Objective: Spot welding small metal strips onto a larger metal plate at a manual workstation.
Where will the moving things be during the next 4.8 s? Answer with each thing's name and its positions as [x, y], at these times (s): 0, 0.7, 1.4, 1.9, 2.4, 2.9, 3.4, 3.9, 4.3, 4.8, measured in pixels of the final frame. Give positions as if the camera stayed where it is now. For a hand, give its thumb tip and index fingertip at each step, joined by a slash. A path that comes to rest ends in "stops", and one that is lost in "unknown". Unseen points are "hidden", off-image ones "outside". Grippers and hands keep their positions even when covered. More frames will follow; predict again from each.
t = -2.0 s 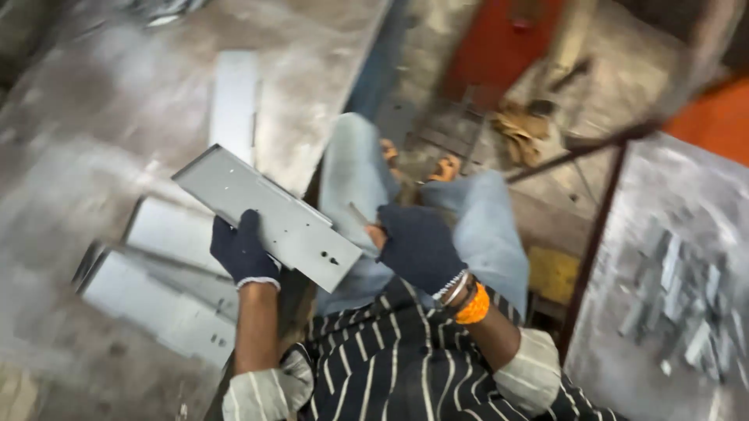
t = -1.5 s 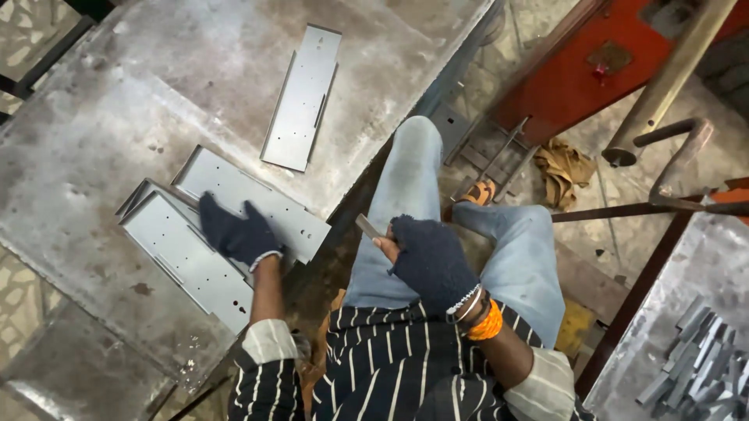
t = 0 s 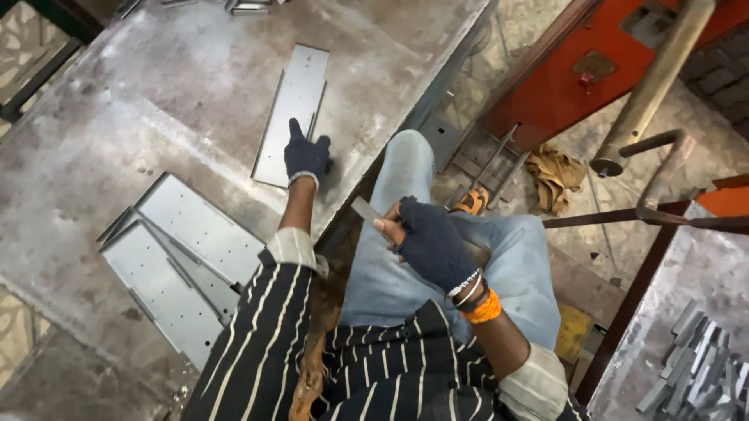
perforated metal plate: [291, 115] [299, 137] [348, 111] [505, 243] [627, 345] [650, 340] [652, 335] [680, 329] [671, 324] [705, 331]
flat metal spacer bar: [370, 215] [393, 213] [425, 194] [518, 227] [663, 349] [659, 344] [655, 339] [651, 333] [672, 326] [683, 337]
small metal strip: hidden hidden hidden hidden hidden hidden hidden hidden [647, 316] [676, 323]
left hand: [324, 139]/[290, 117] [313, 138]/[286, 152] [319, 118]/[317, 115] [489, 202]/[493, 197] [601, 300]/[599, 297] [615, 297]/[609, 290] [618, 298]/[610, 291] [638, 305]/[631, 298] [624, 307]/[624, 292] [638, 313]/[634, 295]
right hand: [378, 220]/[391, 229] [399, 218]/[407, 229] [430, 205]/[429, 206] [527, 237]/[523, 231] [664, 350]/[667, 344] [669, 309]/[676, 318] [676, 330]/[677, 345] [649, 326]/[656, 334] [680, 329]/[678, 330] [672, 342]/[686, 335]

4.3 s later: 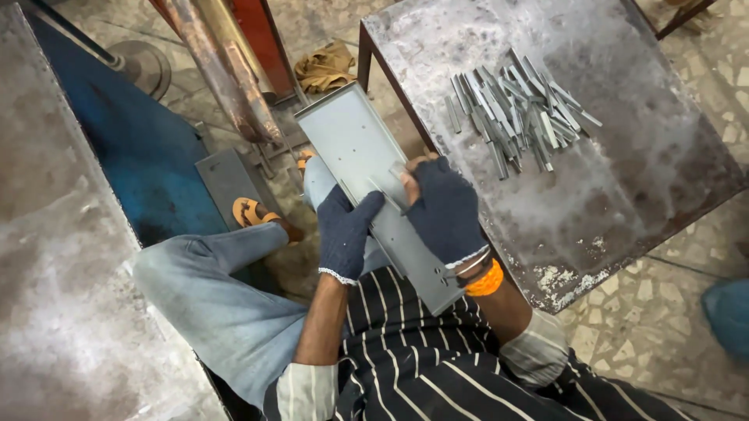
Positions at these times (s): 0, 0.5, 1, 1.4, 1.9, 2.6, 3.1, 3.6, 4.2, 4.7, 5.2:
perforated metal plate: [377, 199] [375, 196] [372, 187] [318, 205] [263, 232] [262, 236] [226, 182] [225, 191] [248, 216] [218, 233] [126, 309]
flat metal spacer bar: [403, 178] [411, 180] [421, 182] [376, 185] [315, 198] hidden hidden hidden hidden hidden hidden
small metal strip: [384, 192] [397, 177] [411, 162] [358, 161] [294, 173] [292, 176] [282, 158] [290, 180] hidden hidden hidden
left hand: [376, 197]/[372, 180] [377, 198]/[369, 182] [376, 201]/[367, 181] [312, 210]/[233, 167] [252, 228]/[186, 188] [253, 227]/[196, 183] [207, 165]/[181, 127] [213, 176]/[180, 132] [238, 207]/[205, 168] [211, 228]/[181, 193] [128, 311]/[78, 299]
right hand: [406, 175]/[410, 174] [412, 191]/[409, 177] [416, 188]/[428, 199] [367, 187]/[388, 201] [300, 209]/[317, 205] [299, 204]/[311, 212] [300, 203]/[311, 187] [300, 217]/[304, 199] [317, 241]/[328, 236] [278, 251]/[280, 211] [221, 311]/[247, 301]

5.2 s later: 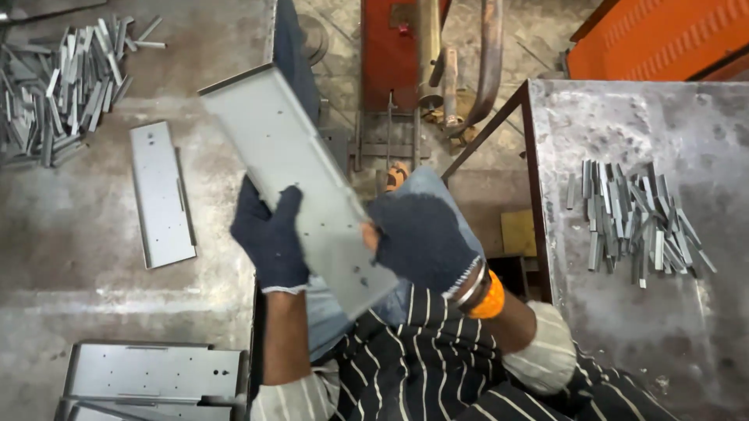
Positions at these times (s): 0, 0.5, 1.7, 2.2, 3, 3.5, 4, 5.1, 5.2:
perforated metal plate: [298, 189] [198, 337] [147, 357] stops
perforated metal plate: [161, 194] [161, 194] [144, 190] [180, 186] [165, 199] [289, 216] [479, 227] [519, 221] [521, 220]
flat metal spacer bar: hidden [289, 265] [272, 270] [286, 249] [287, 245] [343, 205] [540, 220] [577, 201] [576, 201]
left hand: [298, 192]/[268, 165] [167, 349]/[155, 344] [203, 201]/[155, 196] [214, 203]/[211, 212] [176, 207]/[172, 204] [278, 201]/[282, 188] [460, 211]/[461, 194] [494, 209]/[491, 198] [495, 210]/[492, 197]
right hand: [364, 228]/[384, 232] [290, 273]/[305, 273] [274, 276]/[287, 269] [286, 254]/[296, 253] [290, 251]/[301, 252] [349, 210]/[353, 211] [542, 219]/[538, 224] [577, 207]/[585, 212] [580, 208]/[583, 210]

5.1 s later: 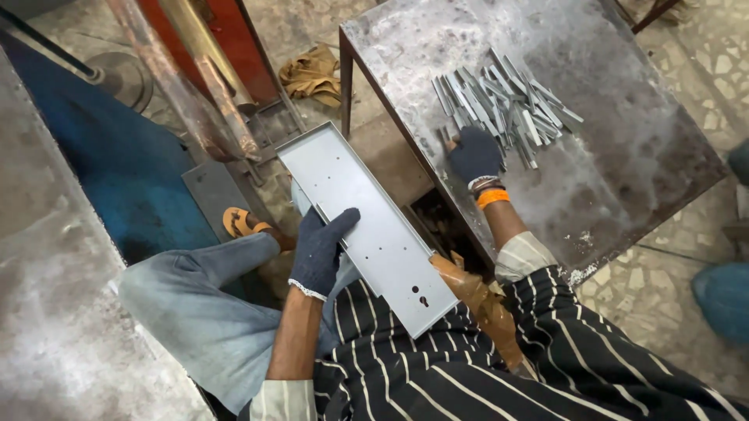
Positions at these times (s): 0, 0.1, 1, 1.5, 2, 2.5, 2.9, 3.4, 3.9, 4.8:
perforated metal plate: [366, 229] [366, 228] [351, 214] [333, 224] [232, 256] [216, 265] [220, 275] [204, 249] [177, 211] [189, 243]
flat metal spacer bar: [446, 138] [444, 140] [418, 167] [387, 197] [290, 222] [274, 218] [275, 221] [273, 216] hidden hidden
small metal strip: [441, 140] [444, 141] [411, 158] [372, 178] [270, 200] [255, 197] [257, 200] [253, 191] [251, 182] hidden
left hand: [353, 214]/[349, 199] [353, 215]/[349, 198] [354, 217]/[344, 196] [348, 239]/[290, 183] [236, 256]/[162, 223] [211, 255]/[138, 215] [212, 260]/[148, 214] [195, 229]/[125, 184] [169, 189]/[103, 132] [179, 227]/[119, 178]
right hand: [449, 144]/[458, 144] [453, 143]/[457, 142] [386, 195]/[396, 182] [382, 206]/[378, 176] [286, 235]/[291, 223] [257, 231]/[270, 218] [263, 233]/[278, 228] [258, 226]/[264, 198] [266, 228]/[285, 225] [276, 256]/[293, 256]

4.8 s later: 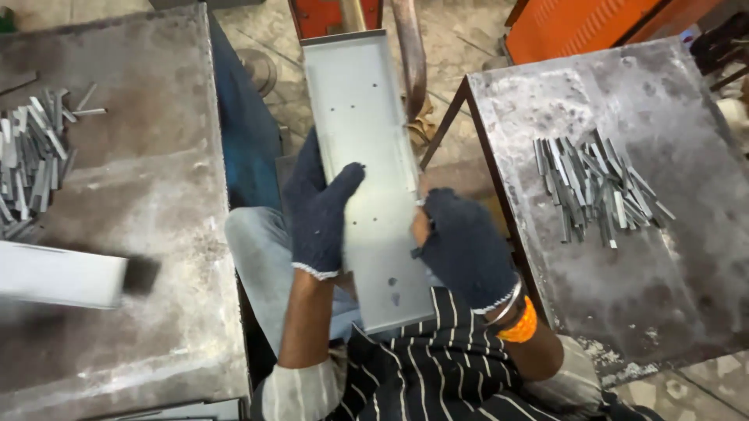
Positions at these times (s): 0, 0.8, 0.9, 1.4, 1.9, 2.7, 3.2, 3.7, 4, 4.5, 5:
perforated metal plate: [369, 181] [194, 401] outside outside stops
perforated metal plate: [56, 276] [56, 276] [56, 276] [56, 276] [108, 297] [119, 270] [270, 242] [520, 225] [543, 200] [541, 192] [540, 179]
flat metal spacer bar: hidden [283, 305] [271, 315] [227, 341] [233, 324] [254, 281] [334, 221] [543, 190] [538, 187] [528, 182] [517, 176]
left hand: [358, 170]/[327, 124] [170, 406]/[154, 405] outside [142, 385]/[127, 383] [206, 281]/[204, 281] [123, 274]/[108, 261] [251, 242]/[247, 210] [460, 208]/[461, 202] [476, 195]/[473, 185] [476, 193]/[471, 182] [488, 187]/[480, 177]
right hand: [419, 215]/[430, 219] [294, 310]/[311, 296] [281, 320]/[300, 306] [236, 340]/[257, 338] [241, 325]/[262, 323] [263, 279]/[274, 285] [340, 228]/[342, 222] [537, 189]/[547, 187] [548, 155]/[567, 155] [553, 150]/[572, 147] [506, 179]/[529, 179]

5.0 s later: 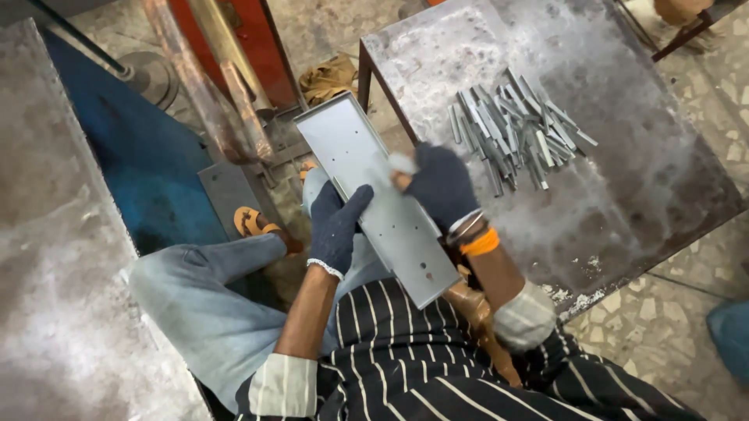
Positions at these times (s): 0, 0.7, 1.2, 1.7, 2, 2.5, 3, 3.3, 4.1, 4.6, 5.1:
perforated metal plate: [376, 201] [355, 206] [358, 206] [300, 232] [239, 255] [229, 261] [227, 264] [229, 269] [180, 223] [207, 251] [178, 303]
flat metal spacer bar: [403, 165] [365, 197] [407, 192] [366, 205] [303, 212] [294, 214] [288, 213] hidden hidden hidden hidden
small metal strip: [385, 173] [353, 188] [390, 171] [345, 180] [277, 188] [270, 189] [267, 192] [266, 196] [254, 194] hidden hidden
left hand: [366, 191]/[360, 177] [355, 197]/[345, 183] [359, 199]/[351, 182] [302, 227]/[232, 180] [241, 237]/[160, 193] [231, 243]/[156, 202] [231, 245]/[152, 203] [235, 245]/[163, 203] [184, 200]/[100, 139] [213, 209]/[143, 161] [189, 278]/[131, 243]
right hand: [390, 173]/[417, 165] [367, 201]/[372, 192] [400, 190]/[404, 166] [355, 207]/[373, 215] [290, 217]/[300, 206] [279, 223]/[283, 196] [275, 226]/[293, 224] [275, 231]/[289, 232] [272, 227]/[282, 218] [292, 256]/[298, 244] [217, 253]/[252, 254]

